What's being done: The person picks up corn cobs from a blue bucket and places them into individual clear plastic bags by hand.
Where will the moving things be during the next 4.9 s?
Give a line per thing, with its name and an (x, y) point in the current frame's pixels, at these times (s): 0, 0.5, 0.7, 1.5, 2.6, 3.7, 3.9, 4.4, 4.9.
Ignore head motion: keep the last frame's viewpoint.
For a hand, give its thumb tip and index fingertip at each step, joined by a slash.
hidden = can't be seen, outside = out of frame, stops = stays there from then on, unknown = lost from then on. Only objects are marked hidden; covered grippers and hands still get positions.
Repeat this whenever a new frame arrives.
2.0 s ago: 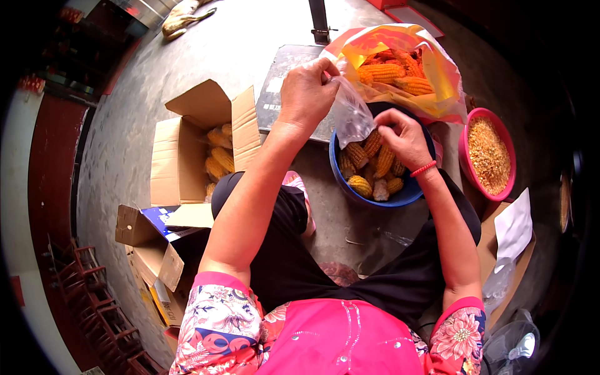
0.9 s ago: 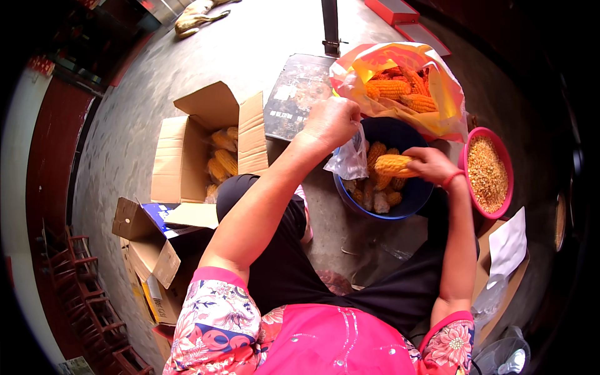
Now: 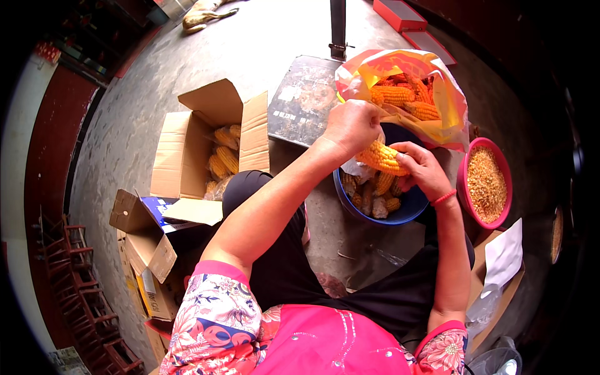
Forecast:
clear plastic bag: (360, 163) (391, 110) (407, 118) (407, 113) (379, 86) (369, 89) (381, 95) (412, 95) (424, 87)
yellow corn cob: (382, 157) (394, 112) (404, 115) (401, 110) (377, 86) (367, 90) (380, 95) (411, 95) (420, 91)
left hand: (377, 127)/(373, 123) (410, 158)/(414, 142) (403, 111)/(386, 83) (421, 142)/(418, 124) (392, 89)/(398, 92) (388, 95)/(380, 91) (402, 108)/(388, 98) (403, 118)/(396, 115) (404, 101)/(383, 66)
right hand: (400, 153)/(393, 150) (413, 132)/(407, 117) (423, 135)/(411, 115) (430, 132)/(409, 117) (427, 124)/(417, 129) (436, 121)/(436, 106) (388, 138)/(386, 116) (404, 134)/(394, 129) (413, 133)/(404, 127)

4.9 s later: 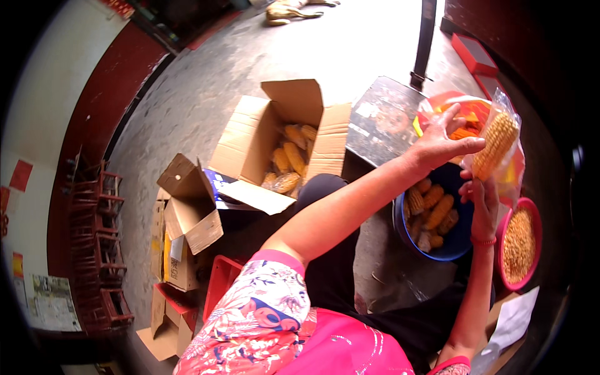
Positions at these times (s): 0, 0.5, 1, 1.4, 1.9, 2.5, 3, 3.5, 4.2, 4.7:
clear plastic bag: (495, 141) (444, 105) (299, 152) (295, 154) hidden hidden hidden hidden hidden hidden
yellow corn cob: (494, 145) (445, 102) (298, 145) (295, 154) hidden hidden hidden hidden hidden hidden
left hand: (481, 150)/(466, 112) (462, 135)/(458, 113) (312, 151)/(306, 150) (306, 163)/(285, 152) (337, 115)/(334, 103) (401, 185)/(407, 172) (407, 198)/(415, 187) (411, 201)/(419, 189) (413, 206)/(422, 194) unknown
right hand: (478, 180)/(471, 172) (452, 194)/(446, 188) (447, 212)/(445, 206) (454, 210)/(454, 203) (459, 211)/(460, 204) (489, 211)/(491, 204) (467, 329)/(467, 327) (449, 337)/(449, 339) (448, 343)/(451, 343) (458, 345)/(457, 349)

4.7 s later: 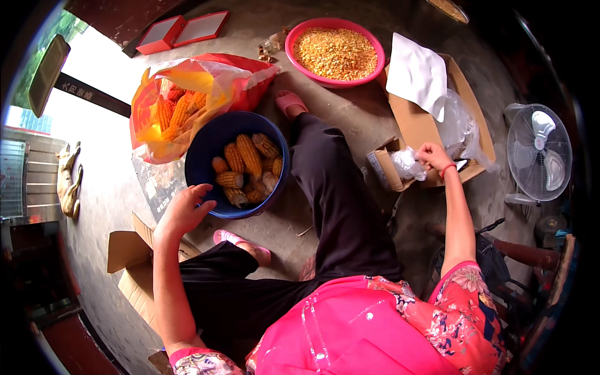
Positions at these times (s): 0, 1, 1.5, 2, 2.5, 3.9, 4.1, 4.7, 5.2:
clear plastic bag: hidden hidden (409, 152) (408, 164) (410, 170) (195, 158) (194, 165) (197, 165) (191, 167)
small cardboard box: (390, 167) (385, 165) (393, 165) (394, 164) (394, 163) hidden hidden (382, 158) (382, 158)
right hand: (419, 152)/(423, 153) (391, 161)/(390, 160) (418, 148)/(416, 145) (395, 151)/(395, 151) (416, 174)/(412, 166) (204, 124)/(211, 129) (199, 144)/(200, 135) (196, 159)/(194, 143) (216, 171)/(220, 166)

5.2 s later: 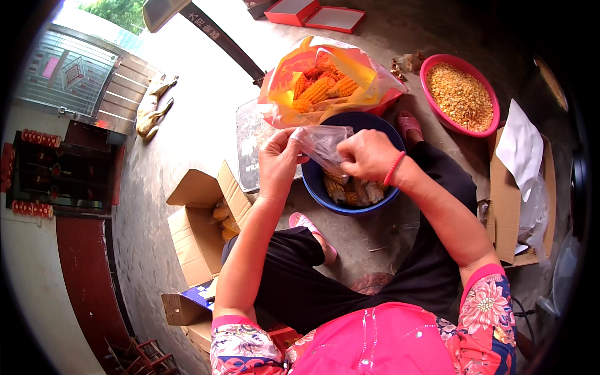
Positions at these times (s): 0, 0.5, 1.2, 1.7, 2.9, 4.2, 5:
clear plastic bag: (323, 147) (305, 145) (315, 155) (306, 152) (315, 160) (323, 124) (318, 123)
yellow corn cob: hidden hidden hidden hidden (327, 154) (316, 123) (310, 123)
left hand: (301, 131)/(304, 131) (282, 131)/(282, 125) (291, 138)/(289, 129) (290, 128)/(287, 126) (311, 131)/(307, 131) (328, 132)/(322, 111) (324, 128)/(327, 125)
right hand: (345, 162)/(350, 159) (333, 162)/(351, 164) (346, 176)/(361, 173) (347, 164)/(346, 160) (329, 150)/(335, 159) (333, 135)/(330, 113) (348, 111)/(343, 107)

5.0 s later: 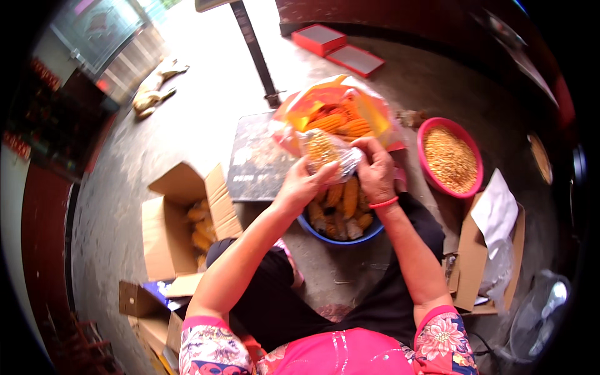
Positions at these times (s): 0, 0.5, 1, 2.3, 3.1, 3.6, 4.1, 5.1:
clear plastic bag: (329, 155) (313, 141) (324, 140) (192, 255) hidden hidden hidden hidden
yellow corn cob: (322, 153) (309, 138) (312, 134) (191, 254) hidden hidden hidden hidden
left hand: (335, 161)/(335, 158) (316, 145)/(318, 140) (324, 141)/(327, 138) (192, 246)/(194, 249) (253, 169)/(257, 158) (343, 209)/(351, 200) (343, 211)/(351, 202) (342, 213)/(347, 204)
right hand: (357, 151)/(354, 147) (337, 173)/(339, 167) (349, 155)/(353, 139) outside (482, 218)/(478, 217) (445, 260)/(450, 261) (464, 272)/(465, 273) (460, 283)/(460, 288)

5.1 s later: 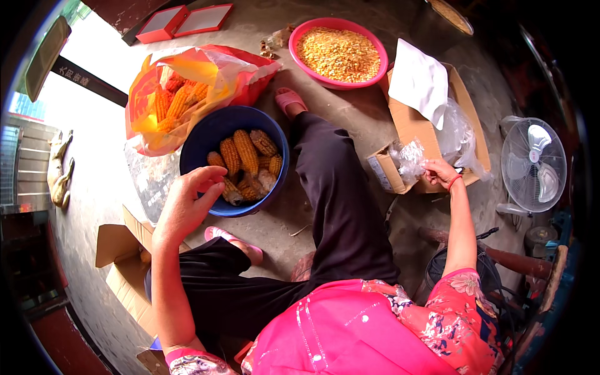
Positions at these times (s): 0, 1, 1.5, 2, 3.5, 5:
clear plastic bag: (411, 160) (334, 147) (261, 120) (257, 138) (201, 157) (197, 161)
left hand: (221, 186)/(222, 173) (294, 177)/(271, 115) (231, 131)/(233, 124) (228, 137)/(236, 131) (177, 166)/(172, 155) (182, 158)/(182, 155)
right hand: (422, 168)/(425, 173) (338, 117)/(341, 126) (348, 150)/(344, 143) (396, 149)/(392, 148) (217, 133)/(206, 122) (229, 148)/(242, 149)

